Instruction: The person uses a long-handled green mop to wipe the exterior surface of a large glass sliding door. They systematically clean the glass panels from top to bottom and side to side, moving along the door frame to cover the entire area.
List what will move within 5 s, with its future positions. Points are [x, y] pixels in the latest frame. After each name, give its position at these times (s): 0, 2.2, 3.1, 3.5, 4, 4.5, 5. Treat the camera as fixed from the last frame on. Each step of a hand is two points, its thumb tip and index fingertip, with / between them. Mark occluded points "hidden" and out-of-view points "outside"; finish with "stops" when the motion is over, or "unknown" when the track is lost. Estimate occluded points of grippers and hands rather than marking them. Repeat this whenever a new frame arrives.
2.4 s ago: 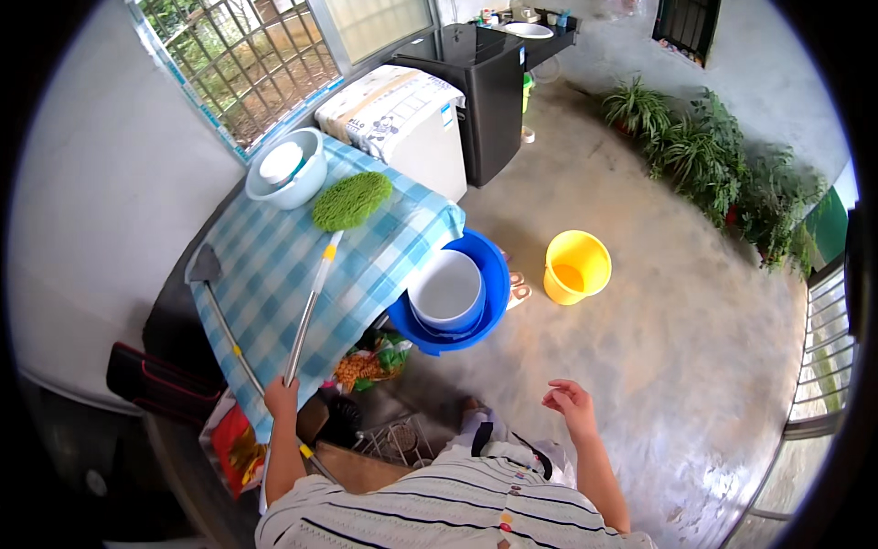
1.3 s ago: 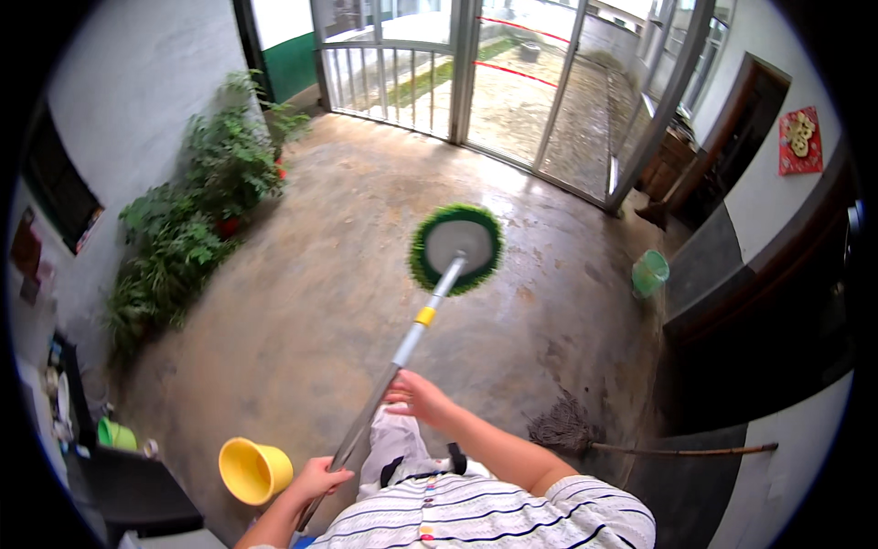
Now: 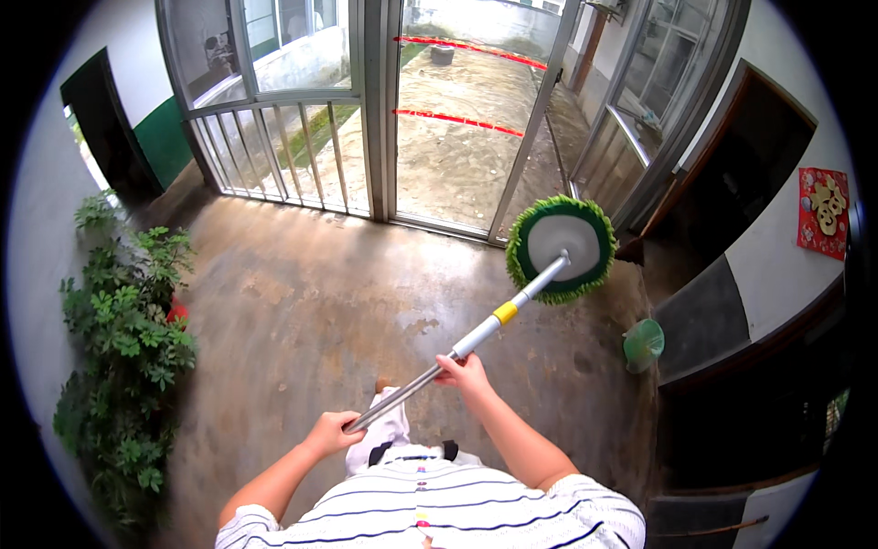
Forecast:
long-handled green mop: [473, 339] [402, 67] outside outside outside outside outside
left hand: [364, 432]/[361, 423] [297, 133]/[308, 120] [373, 63]/[373, 71] [399, 20]/[399, 31] outside [354, 27]/[354, 37] [379, 31]/[381, 44]
right hand: [439, 357]/[448, 359] [396, 77]/[407, 78] outside outside outside [368, 1]/outside outside/[392, 2]

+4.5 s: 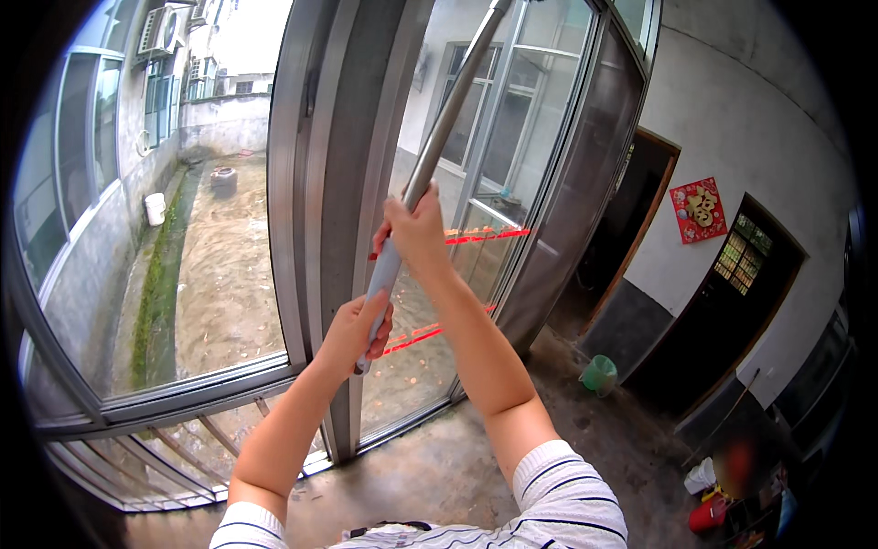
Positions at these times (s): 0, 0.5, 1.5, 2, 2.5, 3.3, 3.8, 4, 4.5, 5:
long-handled green mop: [444, 124] [462, 129] [479, 160] [404, 167] [499, 92] [328, 113] [445, 90] [450, 158] [313, 234] [335, 71]
left hand: [383, 291]/[388, 320] [420, 282]/[424, 309] [409, 278]/[399, 311] [345, 306]/[342, 344] [446, 148]/[426, 185] [243, 262]/[251, 308] [366, 167]/[344, 212] [373, 230]/[349, 270] [216, 369]/[209, 405] [247, 176]/[234, 220]
right hand: [391, 202]/[408, 195] [435, 182]/[431, 201] [455, 185]/[444, 205] [381, 200]/[376, 218] [483, 95]/[473, 109] [292, 140]/[295, 151] [425, 106]/[416, 120] [426, 167]/[419, 179] [268, 261]/[276, 280] [345, 87]/[315, 113]

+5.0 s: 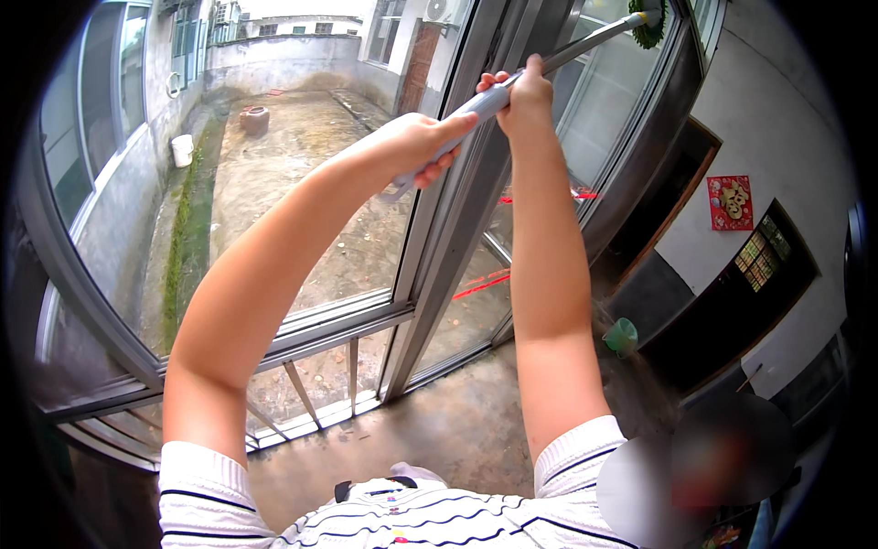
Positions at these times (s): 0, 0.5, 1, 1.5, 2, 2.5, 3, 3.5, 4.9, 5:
long-handled green mop: [565, 55] [535, 178] [389, 263] [403, 121] [548, 151] [426, 274] [393, 211] [499, 241] [516, 229] [523, 233]
left hand: [477, 121]/[446, 159] [459, 211]/[423, 233] [256, 332]/[227, 355] [251, 261]/[239, 303] [469, 201]/[438, 231] [313, 339]/[288, 360] [249, 332]/[237, 358] [423, 297]/[399, 316] [437, 305]/[418, 318] [447, 304]/[428, 316]
right hand: [541, 61]/[508, 74] [514, 178]/[494, 182] [362, 262]/[333, 274] [346, 153]/[326, 177] [508, 157]/[503, 165] [376, 287]/[363, 299] [321, 244]/[306, 269] [463, 253]/[456, 261] [481, 244]/[472, 257] [485, 249]/[477, 261]

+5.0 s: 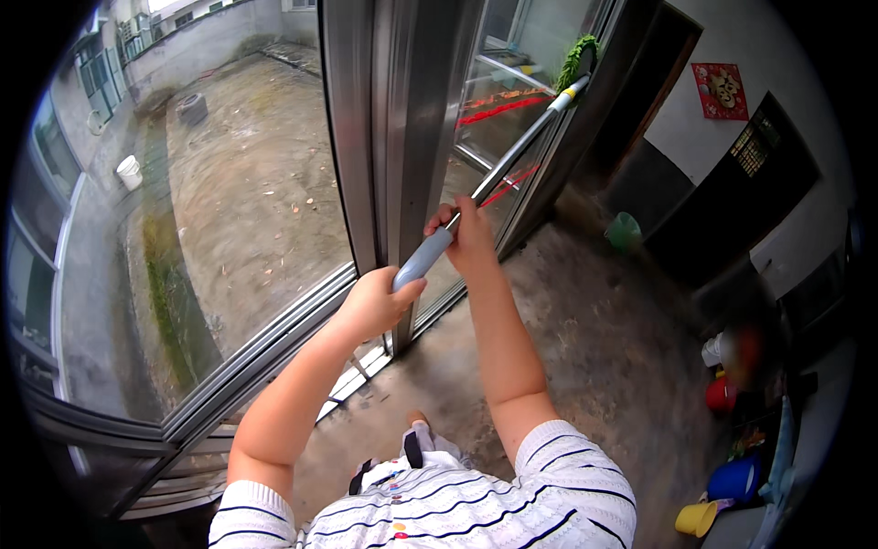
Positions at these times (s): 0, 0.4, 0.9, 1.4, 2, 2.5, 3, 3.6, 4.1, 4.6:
long-handled green mop: [502, 167] [455, 226] [389, 311] [473, 125] [552, 138] [450, 182] [548, 33] [469, 246] [459, 246] [520, 209]
left hand: [420, 287]/[401, 305] [358, 350]/[343, 364] [282, 487]/[277, 494] [364, 367]/[359, 382] [464, 311]/[452, 326] [340, 426]/[334, 429] [453, 218]/[442, 246] [352, 373]/[369, 379] [434, 301]/[427, 301] [526, 223]/[523, 222]
right hand: [455, 195]/[449, 213] [400, 259]/[391, 278] [305, 391]/[302, 412] [429, 194]/[388, 220] [544, 129]/[534, 139] [403, 257]/[399, 263] [544, 15]/[537, 25] [444, 236]/[451, 239] [460, 213]/[465, 220] [500, 209]/[504, 215]

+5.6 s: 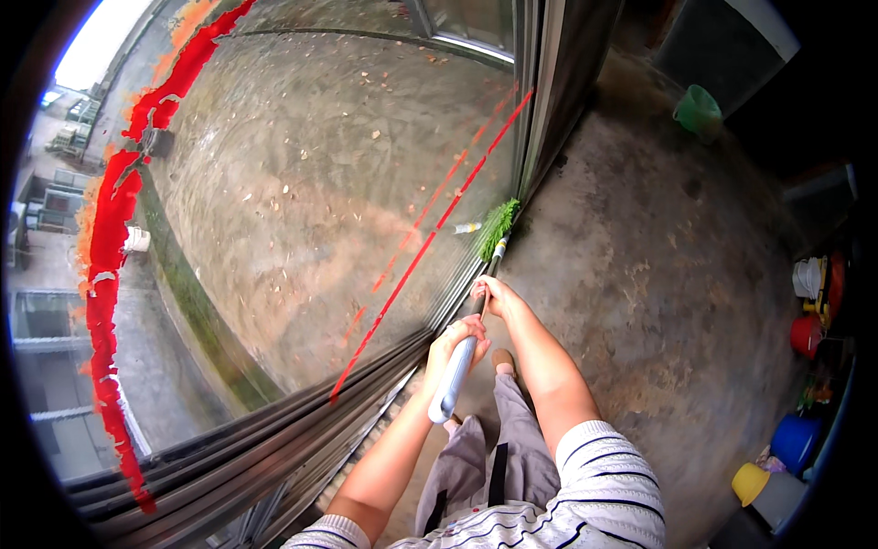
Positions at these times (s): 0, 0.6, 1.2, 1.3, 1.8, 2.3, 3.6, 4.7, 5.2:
long-handled green mop: [484, 295] [459, 334] outside outside outside [349, 490] outside [419, 427] outside
left hand: [487, 341]/[481, 338] [468, 405]/[447, 406] unknown
right hand: [474, 278]/[479, 281] [453, 297]/[462, 307] [300, 541]/[311, 548] outside outside [351, 444]/[354, 445] outside [414, 402]/[416, 407] outside

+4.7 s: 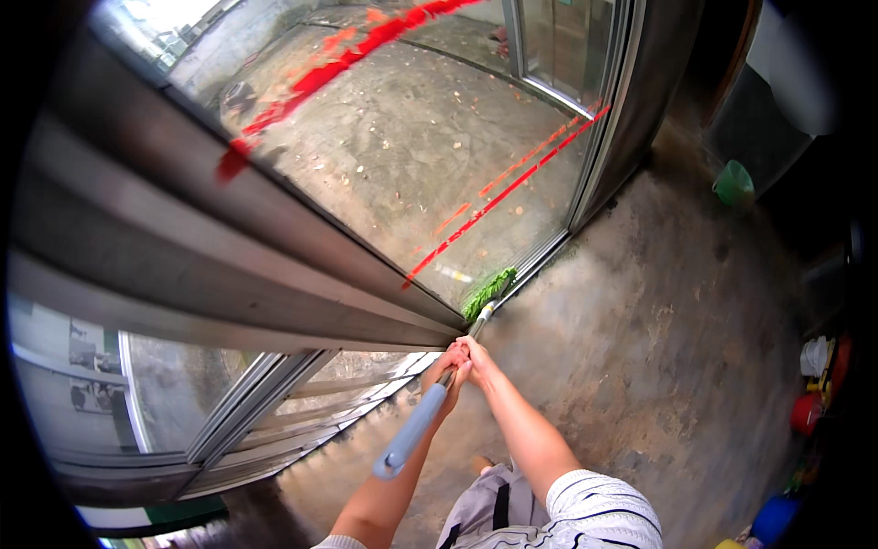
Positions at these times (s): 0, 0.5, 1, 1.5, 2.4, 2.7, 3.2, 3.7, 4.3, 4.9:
long-handled green mop: [460, 357] [346, 546] outside outside hidden hidden hidden hidden hidden outside
left hand: [467, 367]/[463, 365] outside outside outside unknown
right hand: [457, 339]/[457, 345] [348, 496]/[347, 506] outside outside unknown

